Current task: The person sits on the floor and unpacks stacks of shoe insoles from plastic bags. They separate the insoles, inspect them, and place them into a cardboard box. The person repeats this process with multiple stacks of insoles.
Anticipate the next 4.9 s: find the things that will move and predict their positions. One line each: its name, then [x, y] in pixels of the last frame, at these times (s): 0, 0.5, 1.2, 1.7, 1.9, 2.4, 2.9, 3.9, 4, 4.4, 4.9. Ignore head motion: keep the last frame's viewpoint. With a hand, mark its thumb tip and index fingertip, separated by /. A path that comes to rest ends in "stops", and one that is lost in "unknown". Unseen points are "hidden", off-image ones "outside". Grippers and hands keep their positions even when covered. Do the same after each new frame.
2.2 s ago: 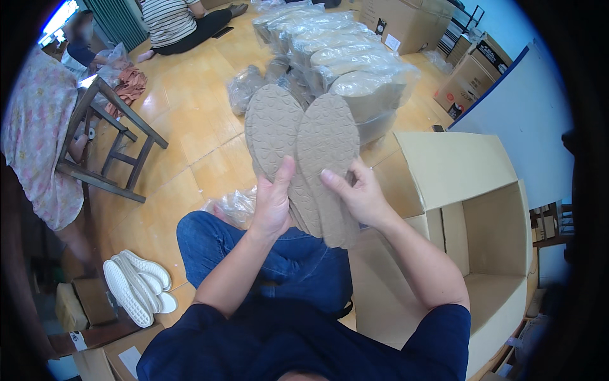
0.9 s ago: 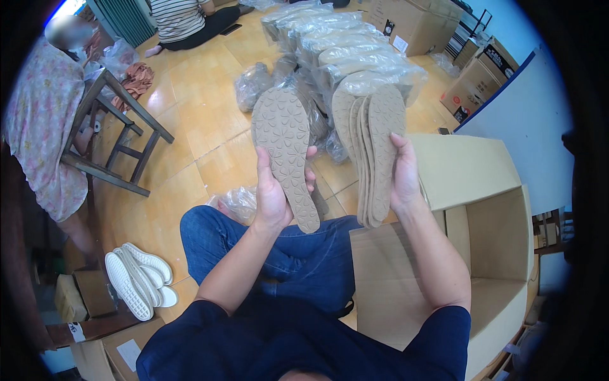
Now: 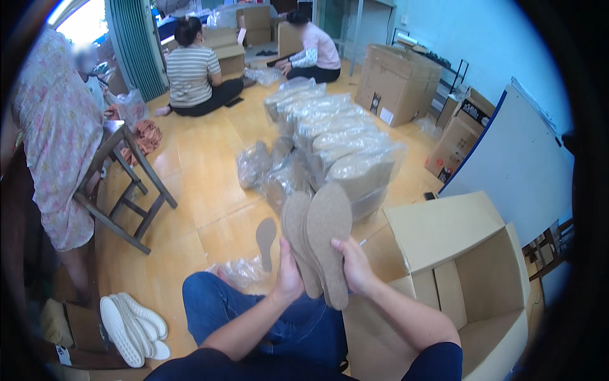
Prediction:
stack of tan insoles: [303, 243] [274, 235] [252, 220] [250, 225] [252, 221] [250, 222] [207, 208] [207, 208] [207, 208] [210, 208] [214, 210]
single tan insole: [329, 238] [351, 218] [290, 151] [279, 172] [384, 90] hidden hidden hidden hidden hidden hidden
small white chalk stick: hidden hidden hidden hidden hidden hidden hidden [273, 236] [269, 241] [273, 237] [315, 248]
left hand: [286, 237]/[307, 227] [258, 222]/[281, 224] [234, 207]/[255, 208] [239, 207]/[256, 207] [240, 207]/[257, 205] [233, 212]/[244, 206] [193, 198]/[208, 182] [191, 199]/[204, 184] [191, 199]/[204, 184] [194, 200]/[206, 185] [196, 204]/[211, 185]
right hand: [335, 240]/[325, 229] [355, 215]/[350, 208] [291, 173]/[291, 168] [296, 191]/[293, 191] [391, 104]/[384, 111] [349, 166]/[351, 161] [341, 257]/[342, 255] [279, 241]/[279, 238] [273, 245]/[273, 242] [276, 242]/[277, 240] [320, 249]/[324, 250]

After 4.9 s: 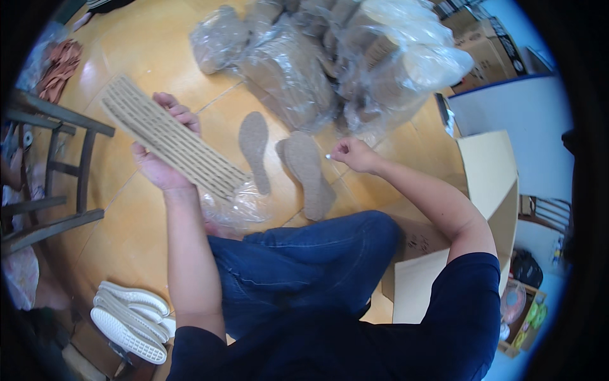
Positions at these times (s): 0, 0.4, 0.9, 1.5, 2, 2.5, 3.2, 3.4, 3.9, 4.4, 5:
stack of tan insoles: [173, 141] [176, 138] [178, 132] [176, 134] [186, 126] [204, 125] [222, 125] [225, 126] [270, 150] [301, 170] [286, 170]
single gray-brown insole: [255, 150] [255, 150] [255, 150] [239, 135] outside hidden hidden hidden hidden hidden hidden
small pile of gray-brown insoles: [307, 173] [307, 173] [307, 173] [307, 173] [307, 173] [307, 173] [305, 167] [305, 169] [321, 165] [314, 176] hidden
small white chalk stick: [329, 156] [375, 153] [375, 150] [374, 145] stops
left hand: [137, 142]/[156, 94] [142, 143]/[160, 94] [143, 143]/[158, 97] [143, 141]/[155, 105] [158, 132]/[169, 106] [172, 128]/[186, 107] [188, 125]/[201, 101] [191, 125]/[205, 100] [280, 154]/[266, 132] [306, 186]/[288, 148] [281, 195]/[287, 145]
right hand: [332, 154]/[335, 154] [374, 151]/[377, 152] [329, 170]/[332, 166] [249, 150]/[256, 145] [426, 13]/[415, 14] [313, 226]/[306, 206] [293, 166]/[320, 158] [294, 171]/[319, 162] [312, 162]/[342, 167] [317, 168]/[315, 171] [318, 160]/[324, 158]

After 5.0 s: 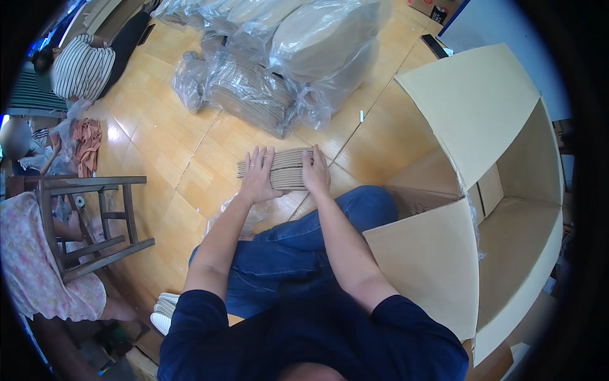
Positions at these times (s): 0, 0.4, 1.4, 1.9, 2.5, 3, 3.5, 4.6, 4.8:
stack of tan insoles: [281, 170] [280, 175] [141, 251] [303, 212] hidden [367, 246] [294, 247] [74, 231] [37, 199]
clear plastic bag: [238, 214] [238, 214] [238, 214] [238, 214] [233, 209] [247, 205] [236, 166] [46, 139] [51, 157]
left hand: [284, 193]/[273, 148] [286, 195]/[275, 152] [115, 282]/[119, 209] [134, 266]/[194, 134] [257, 187]/[247, 181] [233, 184]/[233, 176] [216, 186]/[201, 133] [105, 300]/[66, 258] [164, 334]/[141, 309]
right hand: [305, 151]/[318, 146] [311, 147]/[315, 145] [312, 217]/[318, 126] [480, 208]/[299, 41] unknown

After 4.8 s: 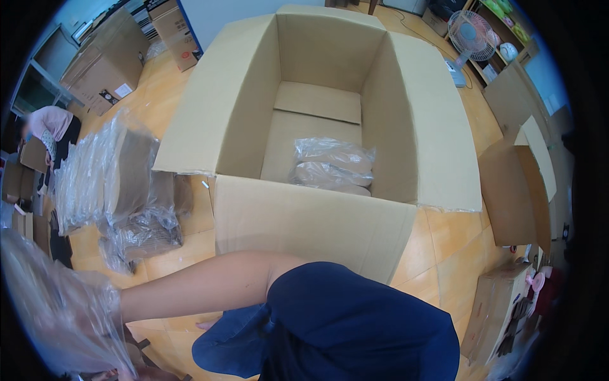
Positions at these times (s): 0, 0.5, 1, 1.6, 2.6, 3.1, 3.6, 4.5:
stack of tan insoles: [62, 310] [64, 298] [76, 285] [119, 268] [329, 110] [331, 149] stops
clear plastic bag: [62, 305] [73, 292] [83, 275] [121, 264] [330, 112] [331, 149] stops
left hand: [135, 367]/[123, 360] [129, 354]/[105, 341] [118, 363]/[89, 328] [108, 262]/[95, 223] [188, 260]/[175, 242] [180, 299]/[172, 291] [266, 278]/[232, 256] [310, 241]/[294, 209]
right hand: [79, 331]/[68, 310] [62, 288]/[56, 276] [76, 270]/[74, 267] [147, 256]/[135, 232] [325, 112]/[324, 106] [333, 149]/[335, 153] [299, 141]/[309, 140] [297, 142]/[306, 146]

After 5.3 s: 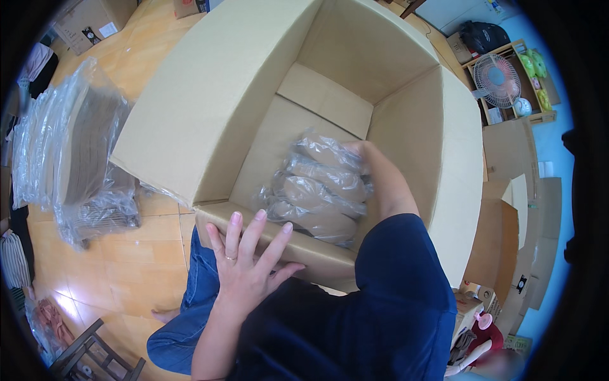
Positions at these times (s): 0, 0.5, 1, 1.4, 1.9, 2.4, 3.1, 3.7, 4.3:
stack of tan insoles: [328, 155] [324, 155] [278, 222] hidden hidden hidden hidden hidden hidden
clear plastic bag: [328, 155] [324, 155] [278, 222] hidden hidden hidden hidden hidden hidden
stack of tan insoles: [90, 143] [90, 143] [90, 143] [84, 129] [69, 247] [115, 316] [117, 303] [119, 305] [127, 304]
clear plastic bag: [90, 140] [90, 140] [90, 140] [80, 128] [54, 246] [104, 328] [104, 319] [104, 324] [109, 331]
left hand: [298, 265]/[287, 229] [309, 264]/[302, 221] [181, 232]/[150, 211] [80, 139]/[77, 137] [41, 287]/[41, 277] [70, 342]/[68, 337] [69, 326]/[67, 321] [69, 327]/[68, 322] [75, 315]/[72, 312]
right hand: [329, 142]/[332, 152] [325, 131]/[319, 147] [277, 34]/[268, 34] [85, 197]/[87, 182] [67, 179]/[60, 168] [93, 284]/[103, 283] [104, 286]/[110, 279] [103, 294]/[103, 285] [102, 308]/[98, 288]

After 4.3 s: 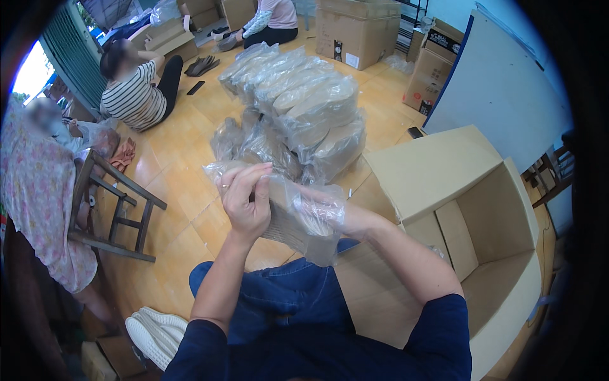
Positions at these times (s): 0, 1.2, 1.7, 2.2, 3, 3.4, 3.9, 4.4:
stack of tan insoles: [295, 219] [254, 177] [273, 179] [276, 177] [347, 141] [342, 143] [333, 147] [258, 182]
clear plastic bag: [288, 211] [244, 169] [264, 156] [245, 136] [234, 226] [221, 251] [216, 245] [216, 245]
left hand: [266, 175]/[267, 172] [228, 182]/[244, 158] [220, 152]/[247, 133] [194, 108]/[203, 101] [236, 235]/[236, 224] [237, 269]/[234, 263] [275, 214]/[268, 205] [206, 189]/[231, 154]
right hand: [300, 199]/[286, 190] [285, 226]/[302, 171] [292, 228]/[317, 152] [303, 224]/[307, 160] [397, 149]/[350, 139] [393, 155]/[349, 145] [378, 155]/[333, 153] [319, 185]/[330, 157]

